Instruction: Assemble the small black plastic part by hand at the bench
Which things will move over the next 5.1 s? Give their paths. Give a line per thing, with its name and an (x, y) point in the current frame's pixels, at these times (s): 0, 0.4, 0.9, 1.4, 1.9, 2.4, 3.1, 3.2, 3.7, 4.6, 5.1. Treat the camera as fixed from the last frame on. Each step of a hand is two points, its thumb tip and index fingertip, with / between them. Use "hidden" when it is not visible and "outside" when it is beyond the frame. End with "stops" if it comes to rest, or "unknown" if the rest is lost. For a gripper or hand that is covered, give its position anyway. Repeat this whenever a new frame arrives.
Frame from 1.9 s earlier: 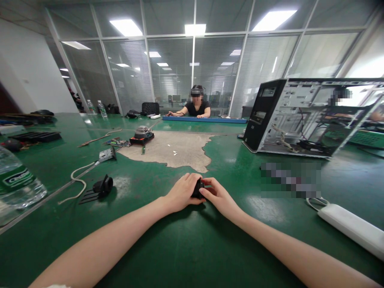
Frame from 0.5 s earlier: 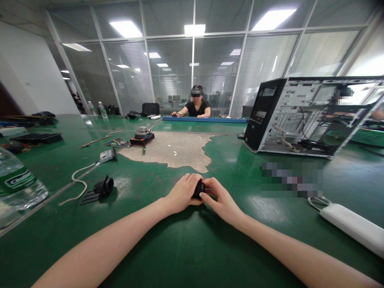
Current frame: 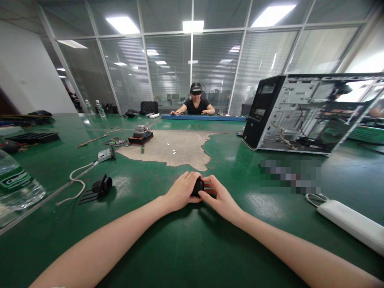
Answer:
right hand: (201, 191)/(200, 184) (201, 190)/(200, 183) (201, 189)/(200, 182) (202, 189)/(201, 182) (202, 190)/(202, 183) (202, 190)/(202, 183) (201, 191)/(200, 184) (201, 193)/(200, 185) (202, 192)/(201, 186) (206, 187)/(208, 182) (200, 192)/(201, 186)

